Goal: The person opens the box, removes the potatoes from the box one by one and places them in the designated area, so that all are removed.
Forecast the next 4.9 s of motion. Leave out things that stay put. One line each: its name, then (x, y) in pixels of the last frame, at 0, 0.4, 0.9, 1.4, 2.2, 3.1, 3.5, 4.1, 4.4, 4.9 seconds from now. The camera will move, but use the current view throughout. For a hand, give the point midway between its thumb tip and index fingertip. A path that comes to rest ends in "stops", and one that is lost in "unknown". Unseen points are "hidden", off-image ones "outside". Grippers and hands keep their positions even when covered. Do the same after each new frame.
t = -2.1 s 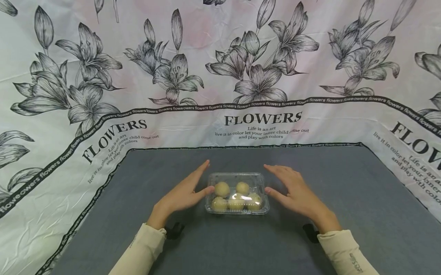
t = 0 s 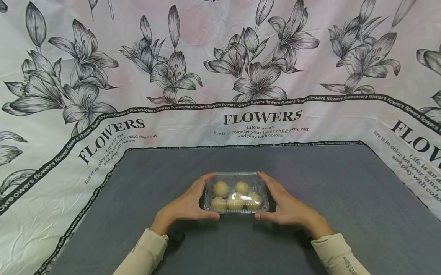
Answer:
clear plastic clamshell box: (236, 192) (236, 192) (237, 192) (236, 189) (236, 188) (236, 188) (236, 188) (236, 186) (235, 184) (236, 182)
right hand: (259, 192) (259, 192) (258, 191) (258, 189) (257, 189) (259, 186) (260, 184) (261, 175) (261, 172) (261, 168)

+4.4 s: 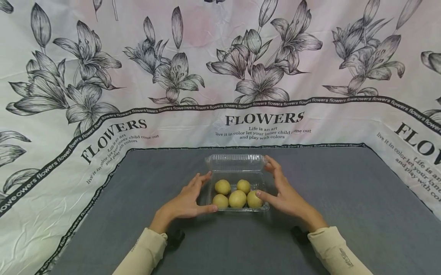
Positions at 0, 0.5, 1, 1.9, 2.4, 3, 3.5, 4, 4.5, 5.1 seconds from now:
right hand: (264, 174) (263, 170) (263, 167) (263, 161) (261, 162) (262, 164) (259, 171) (256, 191) (253, 195) (252, 198)

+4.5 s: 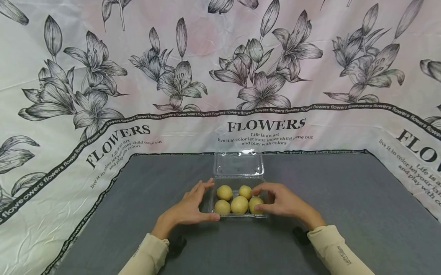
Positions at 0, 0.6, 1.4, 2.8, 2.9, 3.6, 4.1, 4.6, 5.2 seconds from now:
small yellow potato: (256, 205) (257, 205) (257, 205) (268, 185) (270, 186) (282, 190) stops
right hand: (255, 201) (254, 203) (253, 204) (268, 183) (271, 182) (282, 185) (283, 186) (283, 185) (284, 182)

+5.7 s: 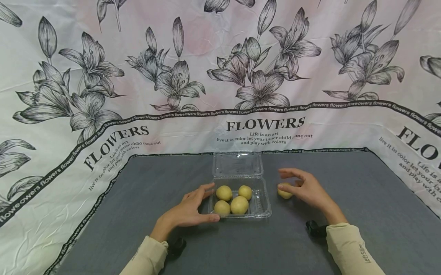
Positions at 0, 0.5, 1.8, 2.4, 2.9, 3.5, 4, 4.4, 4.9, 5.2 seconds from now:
right hand: (281, 178) (267, 180) (244, 201) (242, 201) (240, 203) (240, 203) (241, 203) (241, 202) (242, 199) (243, 197)

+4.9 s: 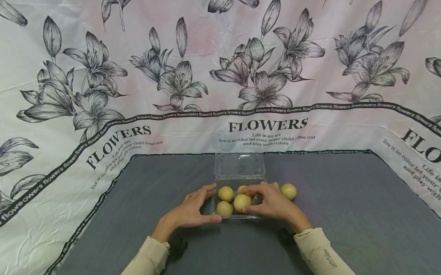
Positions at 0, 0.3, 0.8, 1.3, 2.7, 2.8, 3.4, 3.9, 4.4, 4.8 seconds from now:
small yellow potato: (243, 203) (244, 201) (244, 200) (246, 196) (279, 180) (282, 180) (296, 179) (302, 181) (306, 185) (309, 190)
right hand: (244, 201) (245, 198) (245, 198) (248, 194) (280, 179) (283, 178) (296, 176) (303, 178) (308, 181) (309, 187)

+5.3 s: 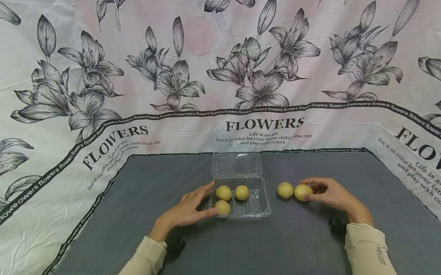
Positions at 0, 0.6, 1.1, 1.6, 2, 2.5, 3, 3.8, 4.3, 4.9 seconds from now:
right hand: (303, 189) (302, 188) (302, 187) (301, 181) (294, 177) (281, 177) (272, 179) (254, 187) (246, 189) (243, 191)

